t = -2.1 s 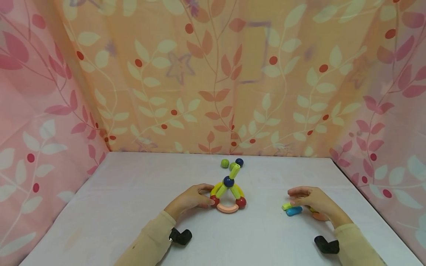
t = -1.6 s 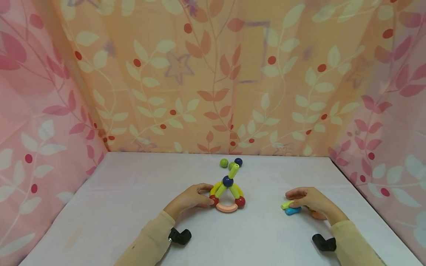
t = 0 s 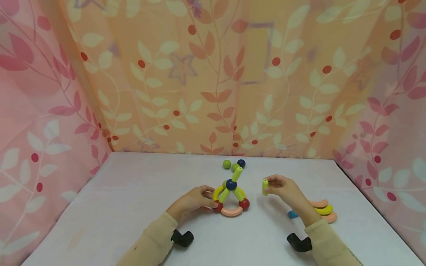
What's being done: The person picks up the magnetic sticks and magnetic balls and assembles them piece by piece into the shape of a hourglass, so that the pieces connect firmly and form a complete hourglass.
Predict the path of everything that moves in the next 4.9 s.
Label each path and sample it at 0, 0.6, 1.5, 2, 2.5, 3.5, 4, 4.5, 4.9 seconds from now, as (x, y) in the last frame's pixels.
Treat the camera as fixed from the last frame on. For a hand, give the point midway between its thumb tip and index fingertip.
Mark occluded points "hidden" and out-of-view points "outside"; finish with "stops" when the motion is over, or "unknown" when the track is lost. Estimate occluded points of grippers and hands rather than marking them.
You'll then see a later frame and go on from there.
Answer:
light green magnetic stick: (265, 187) (247, 181) (246, 177) (243, 173) (238, 172) stops
left hand: (216, 200) (217, 201) (220, 186) (218, 194) (214, 197) stops
right hand: (263, 186) (247, 181) (246, 177) (244, 171) (239, 170) (245, 162) (242, 162) (236, 162) (235, 165)

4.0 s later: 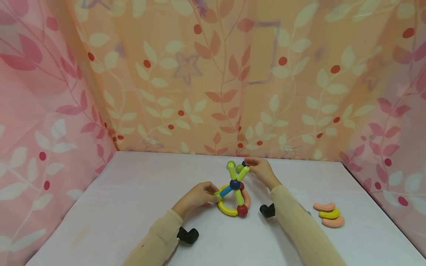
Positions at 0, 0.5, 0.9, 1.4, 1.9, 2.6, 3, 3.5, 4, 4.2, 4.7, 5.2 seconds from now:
green magnetic ball: (240, 168) (240, 168) (239, 168) (243, 167) (254, 160) (251, 162) stops
left hand: (218, 198) (219, 198) (219, 199) (218, 199) (219, 198) (218, 198) (219, 198) (216, 190) (222, 160) (224, 161) (230, 162) (231, 170)
right hand: (246, 163) (241, 163) (240, 166) (244, 164) (254, 157) (249, 159) stops

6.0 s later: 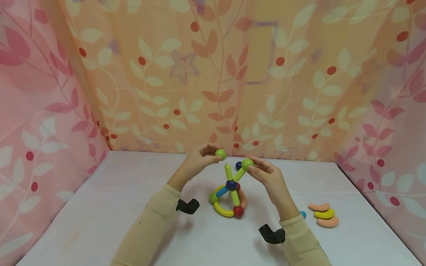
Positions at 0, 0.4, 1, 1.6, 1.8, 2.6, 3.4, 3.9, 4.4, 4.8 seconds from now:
pink curved magnetic stick: (329, 222) (329, 222) (329, 222) (329, 222) (329, 222) (329, 222) (329, 222) (327, 220) (323, 212) (323, 212)
yellow curved magnetic stick: (325, 214) (325, 214) (325, 214) (325, 214) (325, 214) (325, 214) (325, 214) (323, 212) (317, 205) (316, 205)
pink curved magnetic stick: (319, 208) (319, 208) (319, 208) (319, 208) (319, 208) (319, 208) (319, 208) (319, 206) (310, 200) (309, 200)
left hand: (221, 155) (225, 157) (227, 161) (233, 176) (235, 178) stops
right hand: (249, 162) (249, 163) (249, 163) (249, 163) (249, 163) (309, 185) (340, 221) (333, 221) (329, 209) (328, 211)

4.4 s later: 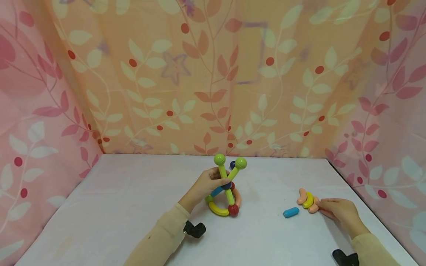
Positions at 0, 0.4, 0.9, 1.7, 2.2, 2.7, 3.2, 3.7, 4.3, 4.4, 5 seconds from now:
pink curved magnetic stick: (315, 207) (314, 208) (315, 191) (253, 156) (244, 152) (241, 151) (235, 150) (231, 153) stops
left hand: (230, 177) (230, 178) (230, 177) (230, 177) (230, 177) (225, 169) (220, 161) stops
right hand: (321, 204) (320, 206) (313, 192) (252, 152) (244, 149) (242, 151) (237, 148) (232, 150) (230, 152) stops

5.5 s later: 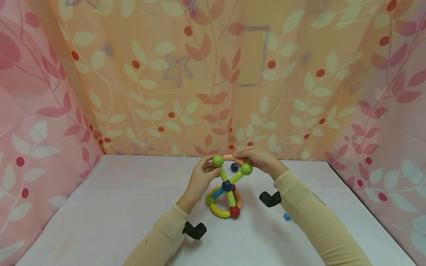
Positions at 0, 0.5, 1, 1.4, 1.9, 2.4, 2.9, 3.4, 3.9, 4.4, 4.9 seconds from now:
blue magnetic stick: (288, 216) (288, 216) (288, 216) (288, 216) (288, 216) (288, 216) (292, 217) (290, 218) (277, 207) (252, 186) (235, 180)
left hand: (219, 163) (228, 176) (229, 181) (230, 181) (229, 180) (228, 178) (228, 179) (228, 180) (229, 178) (220, 162) (220, 163)
right hand: (232, 156) (236, 157) (245, 161) (256, 170) (278, 187) (289, 201) (290, 212) (285, 214) (272, 202) (251, 182) (234, 179)

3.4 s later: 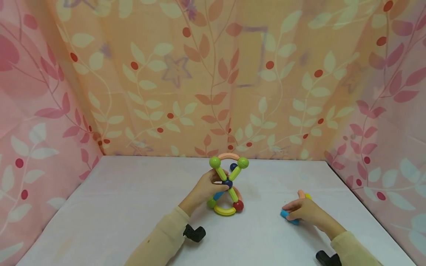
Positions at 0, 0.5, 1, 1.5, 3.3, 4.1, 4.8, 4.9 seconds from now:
dark blue magnetic ball: (234, 167) (234, 167) (234, 167) (234, 167) (234, 167) (237, 168) (251, 173) (244, 175)
blue magnetic stick: (289, 217) (276, 206) (251, 185) (234, 180) stops
left hand: (228, 180) (229, 178) (219, 162) stops
right hand: (285, 214) (271, 202) (250, 182) (233, 179) (231, 162) (236, 168) (249, 174) (243, 176)

